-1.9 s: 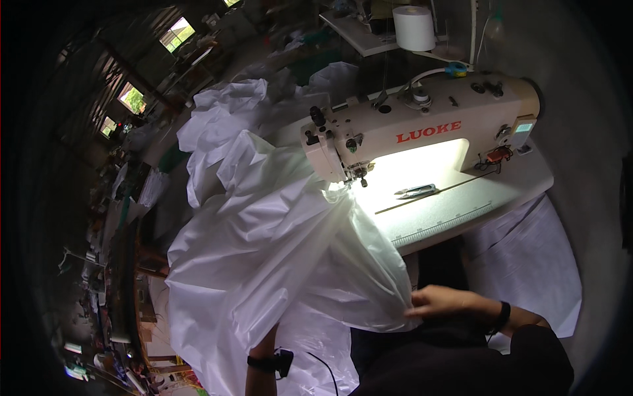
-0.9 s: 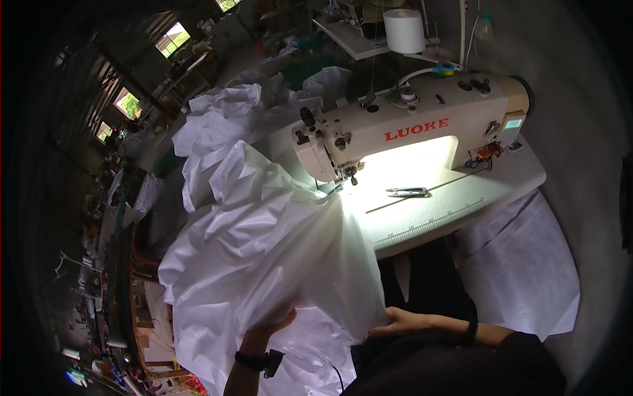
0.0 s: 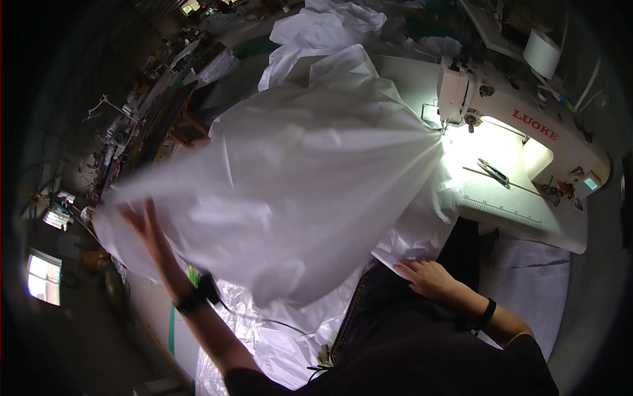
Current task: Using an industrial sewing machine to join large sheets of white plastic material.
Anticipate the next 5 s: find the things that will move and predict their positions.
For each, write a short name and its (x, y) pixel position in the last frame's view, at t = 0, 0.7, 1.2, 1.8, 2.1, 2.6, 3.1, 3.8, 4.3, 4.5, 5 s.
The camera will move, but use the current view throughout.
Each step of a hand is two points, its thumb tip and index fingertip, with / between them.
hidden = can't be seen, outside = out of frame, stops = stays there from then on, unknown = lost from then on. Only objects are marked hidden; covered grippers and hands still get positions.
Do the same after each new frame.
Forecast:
large white plastic sheet: (292, 183) (283, 187) (290, 155) (308, 172) (313, 166) (332, 169) (333, 174) (337, 166) (334, 166) (328, 163) (327, 172)
left hand: (145, 199)/(120, 204) (306, 284)/(281, 268) (195, 151)/(187, 131) (270, 172)/(263, 149) (355, 212)/(362, 189) (325, 206)/(328, 207) (384, 251)/(380, 244) (390, 241)/(390, 235) (424, 269)/(429, 260) (386, 188)/(393, 160) (426, 165)/(430, 152)
right hand: (411, 286)/(399, 268) (367, 209)/(355, 179) (407, 297)/(401, 286) (444, 278)/(445, 277) (405, 244)/(401, 237) (440, 249)/(437, 249) (439, 244)/(435, 245) (377, 241)/(368, 228) (427, 220)/(418, 225) (429, 227)/(427, 239) (455, 191)/(458, 198)

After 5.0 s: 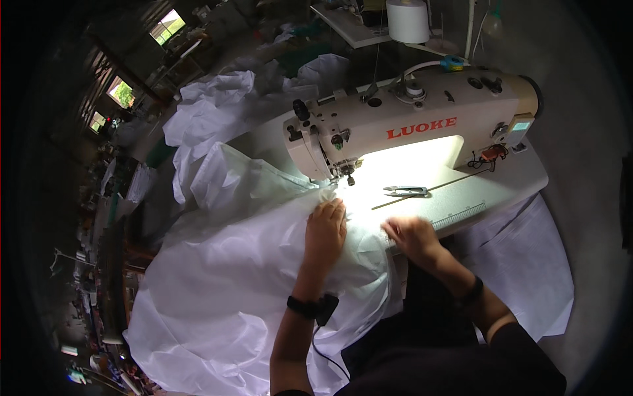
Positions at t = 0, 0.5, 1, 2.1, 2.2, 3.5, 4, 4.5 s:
left hand: (343, 220)/(342, 205) (343, 217)/(344, 206) (342, 211)/(344, 200) (341, 219)/(345, 200) (341, 219)/(345, 200) (348, 258)/(342, 248) (327, 324)/(313, 318) (317, 326)/(314, 317)
right hand: (382, 230)/(390, 233) (354, 186)/(358, 184) (361, 207)/(366, 199) (358, 200)/(358, 196) (356, 199)/(352, 191) (380, 233)/(381, 225) (389, 305)/(393, 300) (344, 338)/(346, 334)

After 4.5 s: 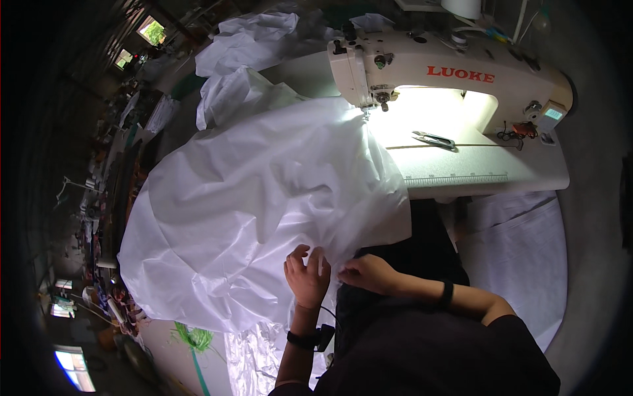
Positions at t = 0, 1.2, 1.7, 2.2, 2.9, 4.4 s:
large white plastic sheet: (267, 208) (267, 203) (266, 204) (268, 205) (262, 200) (261, 192)
left hand: (316, 261)/(316, 248) (335, 276)/(332, 273) (358, 281)/(362, 273) (376, 286)/(381, 281) (361, 155)/(366, 150) (321, 234)/(313, 223)
right hand: (341, 279)/(343, 276) (404, 247)/(406, 227) (379, 316)/(390, 308) (380, 251)/(365, 257) (387, 213)/(394, 188) (397, 225)/(403, 200)

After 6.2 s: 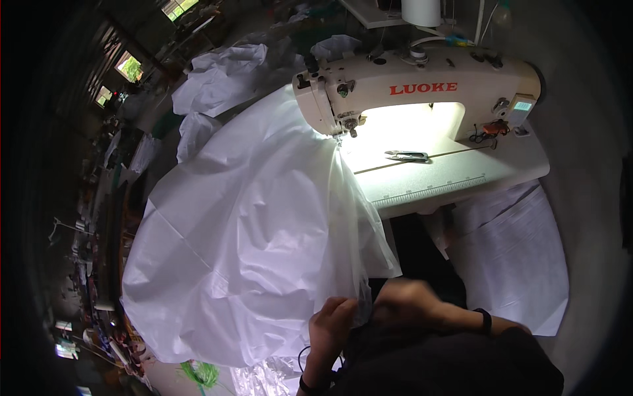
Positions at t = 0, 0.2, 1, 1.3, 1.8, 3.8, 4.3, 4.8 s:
large white plastic sheet: (252, 233) (259, 228) (257, 221) (249, 221) (247, 213) (255, 209) stops
left hand: (355, 307)/(356, 302) (362, 308)/(367, 299) (363, 299)/(364, 293) (368, 298)/(370, 295) (313, 222)/(300, 202) (350, 261)/(347, 259) (378, 269)/(373, 264) (371, 276)/(370, 274)
right hand: (382, 319)/(377, 299) (387, 287)/(388, 278) (358, 269)/(345, 270) (365, 225)/(361, 197) (361, 210)/(358, 186) (360, 310)/(360, 306) (380, 298)/(387, 293) (367, 224)/(369, 201)

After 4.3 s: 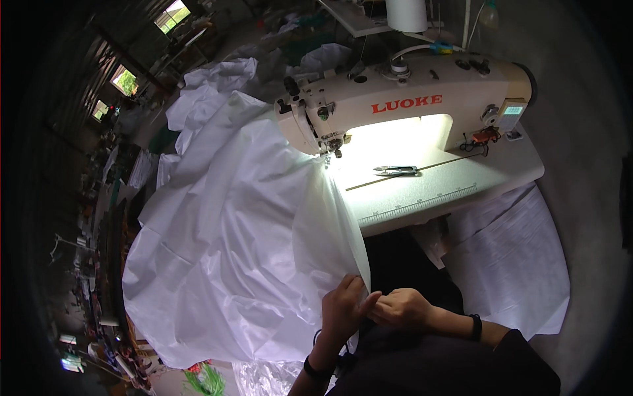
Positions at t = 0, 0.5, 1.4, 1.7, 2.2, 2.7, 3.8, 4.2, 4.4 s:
large white plastic sheet: (247, 233) (244, 234) (229, 237) (235, 232) (239, 234) (243, 236) (236, 239) (231, 241) (242, 233)
left hand: (369, 288)/(365, 283) (364, 295)/(363, 293) (246, 189)/(240, 176) (335, 259)/(322, 239) (357, 263)/(359, 260) (361, 272)/(363, 262) (340, 209)/(340, 194) (336, 207)/(335, 190) (312, 232)/(298, 208)
right hand: (373, 315)/(380, 311) (359, 244)/(359, 220) (337, 207)/(337, 189) (352, 241)/(357, 235) (379, 255)/(383, 265) (362, 244)/(368, 215) (368, 254)/(366, 251) (364, 260)/(359, 255) (366, 259)/(361, 254)

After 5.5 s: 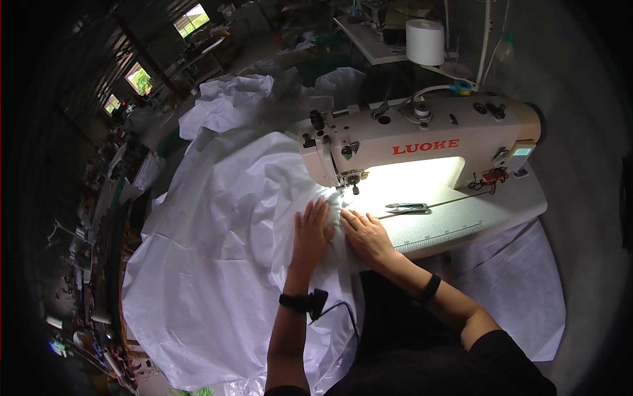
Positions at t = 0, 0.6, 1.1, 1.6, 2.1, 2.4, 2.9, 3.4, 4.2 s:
large white plastic sheet: (239, 257) (241, 262) (242, 263) (236, 240) (225, 263) (231, 261) (227, 241) (208, 362) (146, 95)
metal thread snips: (407, 208) (407, 208) (411, 208) (415, 208) (338, 216) (337, 222) (268, 299) (432, 215) (428, 193)
left hand: (330, 228)/(325, 206) (344, 219)/(324, 192) (342, 230)/(323, 196) (311, 217)/(306, 194) (288, 248)/(291, 230) (178, 284)/(158, 279) (129, 257)/(109, 254) (97, 176)/(78, 160) (209, 84)/(195, 62)
right hand: (351, 234)/(344, 219) (363, 181)/(370, 174) (373, 194)/(376, 185) (400, 209)/(404, 207) (345, 215)/(348, 206) (346, 219)/(352, 212) (273, 302)/(269, 301) (425, 219)/(425, 217) (442, 215)/(445, 206)

